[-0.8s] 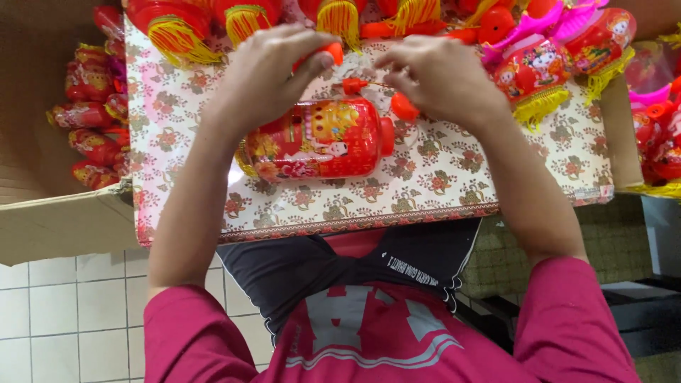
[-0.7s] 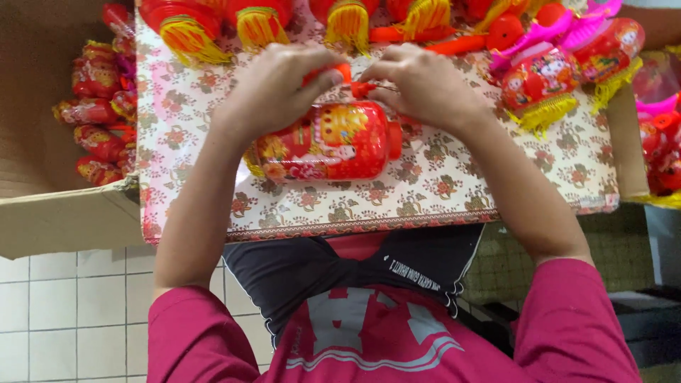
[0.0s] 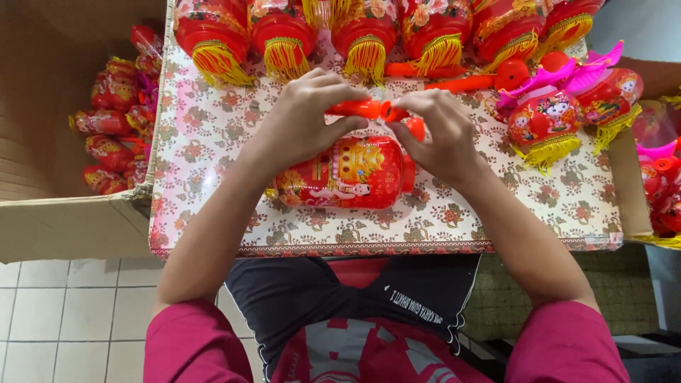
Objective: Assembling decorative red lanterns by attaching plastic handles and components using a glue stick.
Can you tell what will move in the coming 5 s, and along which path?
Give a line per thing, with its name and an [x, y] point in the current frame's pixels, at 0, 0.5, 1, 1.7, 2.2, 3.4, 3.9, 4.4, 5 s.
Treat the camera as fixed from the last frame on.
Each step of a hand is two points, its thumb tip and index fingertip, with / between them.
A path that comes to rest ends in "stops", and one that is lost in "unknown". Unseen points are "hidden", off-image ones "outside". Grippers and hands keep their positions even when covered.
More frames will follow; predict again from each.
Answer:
orange-red plastic handle tube: [351, 109] [358, 125] [362, 125] [370, 123] [371, 123] [372, 119] stops
small red handle end cap: [395, 112] [393, 125] [395, 127] [404, 124] [407, 127] [421, 121] [424, 116] [422, 117] [419, 121]
round orange-red lantern lid: [414, 129] [417, 135] [420, 141] [428, 139] [428, 142] [444, 134] [448, 133] [443, 133] [439, 135]
left hand: [365, 124]/[368, 97] [371, 129]/[369, 128] [376, 134]/[377, 117] [387, 130]/[388, 105] [375, 129]/[388, 111] [370, 130]/[375, 77] [370, 117]/[379, 68] [376, 123]/[375, 101] [374, 117]/[371, 109]
right hand: [387, 119]/[397, 106] [391, 128]/[385, 127] [386, 133]/[388, 121] [392, 132]/[401, 116] [391, 135]/[401, 119] [413, 129]/[417, 108] [411, 128]/[422, 108] [407, 128]/[418, 106] [401, 131]/[411, 110]

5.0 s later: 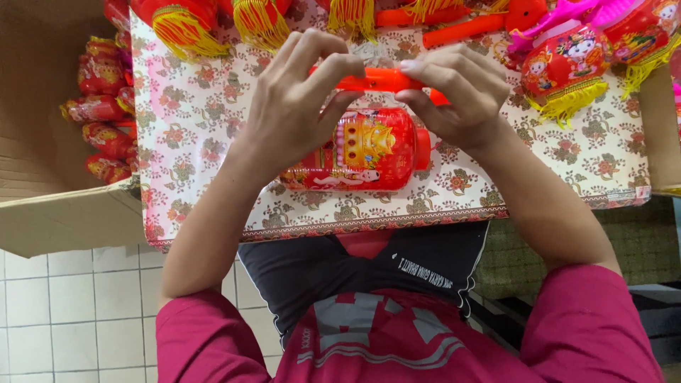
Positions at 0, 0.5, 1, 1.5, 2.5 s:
red cylindrical lantern with gold print: [354, 150] [354, 150] [354, 150] [343, 167] [353, 72]
orange-red plastic handle tube: [362, 80] [364, 86] [356, 83] [360, 112] hidden
small red handle end cap: [415, 80] [417, 88] [405, 89] [406, 107] hidden
round orange-red lantern lid: [439, 96] [437, 102] [431, 106] [435, 129] hidden
left hand: [362, 81]/[356, 72] [371, 86]/[359, 78] [356, 78]/[353, 66] [371, 177]/[374, 72] [295, 37]/[334, 41]
right hand: [395, 95]/[404, 68] [402, 103]/[411, 70] [382, 98]/[396, 75] [457, 62]/[421, 50] [387, 67]/[385, 77]

